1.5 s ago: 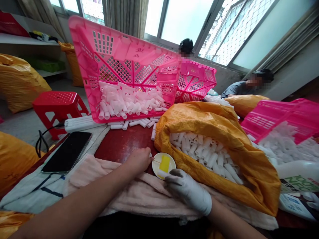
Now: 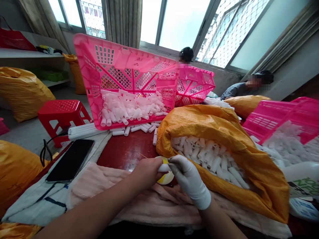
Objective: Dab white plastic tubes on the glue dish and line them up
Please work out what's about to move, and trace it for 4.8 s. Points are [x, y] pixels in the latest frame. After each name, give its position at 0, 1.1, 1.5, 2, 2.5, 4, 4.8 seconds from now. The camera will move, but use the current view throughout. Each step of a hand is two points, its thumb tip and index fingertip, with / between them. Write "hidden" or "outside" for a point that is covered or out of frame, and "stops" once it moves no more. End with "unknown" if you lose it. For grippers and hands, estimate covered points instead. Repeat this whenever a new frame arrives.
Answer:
short white plastic tube: hidden [156, 134] [146, 161] [151, 165] [152, 165] [170, 198] hidden
white plastic tube: hidden hidden hidden [170, 159] [167, 172] [175, 198] hidden
left hand: [164, 171]/[160, 169] [154, 142]/[156, 137] [148, 164]/[146, 163] [154, 167]/[150, 167] [154, 167]/[150, 167] unknown

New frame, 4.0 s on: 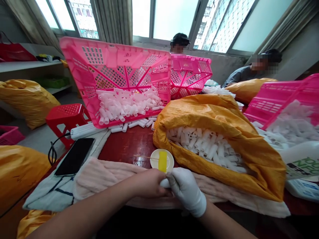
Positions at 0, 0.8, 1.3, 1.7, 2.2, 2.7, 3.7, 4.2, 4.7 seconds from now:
short white plastic tube: hidden hidden [151, 153] [152, 152] [154, 153] [153, 152] [160, 164] [207, 214] hidden
white plastic tube: hidden hidden hidden [164, 150] [162, 161] [163, 162] [166, 163] [221, 216] hidden
short white plastic tube: hidden hidden [119, 133] [119, 133] [119, 133] [119, 133] [119, 133] [119, 133] [133, 137]
right hand: [166, 172]/[166, 182] [225, 184]/[218, 176] [185, 138]/[189, 142] [171, 151]/[164, 149] [170, 167]/[162, 162] unknown

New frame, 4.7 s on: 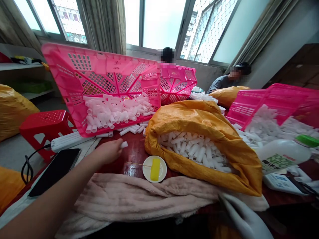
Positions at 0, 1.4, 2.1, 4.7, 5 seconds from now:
short white plastic tube: [124, 145] [142, 165] [141, 164] hidden hidden
white plastic tube: hidden hidden hidden [161, 155] [157, 163]
left hand: [121, 150]/[122, 147] [141, 167]/[139, 168] stops
right hand: [224, 197]/[220, 191] [165, 168]/[158, 166] unknown

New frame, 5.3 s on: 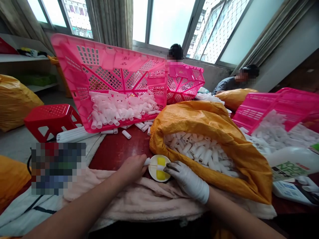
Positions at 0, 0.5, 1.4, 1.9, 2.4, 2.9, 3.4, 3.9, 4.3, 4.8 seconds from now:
short white plastic tube: [147, 161] [146, 162] [151, 172] hidden hidden hidden hidden hidden hidden hidden
white plastic tube: [162, 168] [159, 178] [155, 171] hidden hidden hidden hidden hidden hidden hidden
short white plastic tube: [127, 134] [127, 134] [127, 134] [122, 145] [118, 157] [147, 162] [149, 166] stops
white plastic tube: hidden hidden hidden hidden hidden hidden [179, 165] [177, 166] [172, 175] [175, 162]
left hand: [147, 165]/[144, 164] [148, 166]/[143, 166] [157, 177]/[152, 175] [100, 150]/[110, 144] [120, 158]/[114, 162] [146, 167]/[146, 167] [148, 169]/[147, 172] [151, 167]/[146, 170] [146, 166]/[145, 169] [147, 169]/[148, 171]
right hand: [170, 174]/[161, 168] [166, 185]/[158, 185] [155, 160]/[154, 168] unknown

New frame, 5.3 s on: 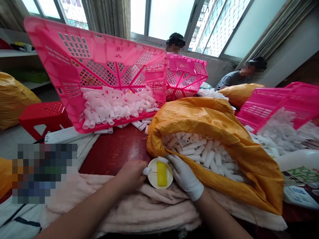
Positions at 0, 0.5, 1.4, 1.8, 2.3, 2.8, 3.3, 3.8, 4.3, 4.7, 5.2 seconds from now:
short white plastic tube: [146, 171] [145, 170] [147, 173] [146, 167] [158, 183] [154, 182] [163, 180] hidden hidden hidden hidden
white plastic tube: [163, 160] [162, 162] [165, 164] [170, 163] [164, 178] [161, 177] [167, 177] hidden hidden hidden hidden
short white plastic tube: hidden hidden hidden hidden hidden hidden hidden [144, 123] [139, 133] [143, 164] [144, 170]
white plastic tube: hidden hidden hidden hidden hidden hidden hidden hidden hidden [185, 146] [162, 159]
left hand: [143, 173]/[145, 175] [144, 172]/[145, 174] [144, 174]/[145, 175] [145, 169]/[145, 169] [153, 180]/[151, 177] [150, 183]/[149, 180] [155, 182]/[155, 178] [146, 130]/[145, 129] [140, 140]/[138, 138] [144, 167]/[141, 168] [144, 172]/[145, 174]
right hand: [171, 163]/[164, 156] [168, 165]/[163, 159] [171, 166]/[166, 161] [178, 164]/[178, 156] [166, 168]/[161, 172] [163, 164]/[158, 173] [172, 161]/[167, 171] unknown

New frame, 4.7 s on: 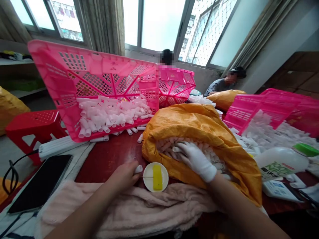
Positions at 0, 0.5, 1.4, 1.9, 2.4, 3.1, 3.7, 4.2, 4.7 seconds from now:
short white plastic tube: [139, 169] [140, 175] [140, 172] [139, 173] [140, 171] [147, 174] hidden hidden hidden
white plastic tube: [177, 149] [156, 163] [157, 167] [157, 168] [159, 165] [152, 173] hidden hidden hidden
short white plastic tube: [141, 138] [141, 138] [141, 138] [141, 138] [141, 138] [141, 138] [137, 143] [134, 147] [138, 169]
left hand: [139, 172]/[137, 173] [139, 177]/[140, 179] [136, 176]/[139, 177] [136, 176]/[138, 177] [138, 173]/[140, 172] [149, 178]/[146, 176] unknown
right hand: [175, 153]/[173, 149] [162, 164]/[156, 159] [164, 169]/[159, 165] [163, 170]/[160, 166] [168, 168]/[165, 163] [153, 163]/[152, 172] unknown

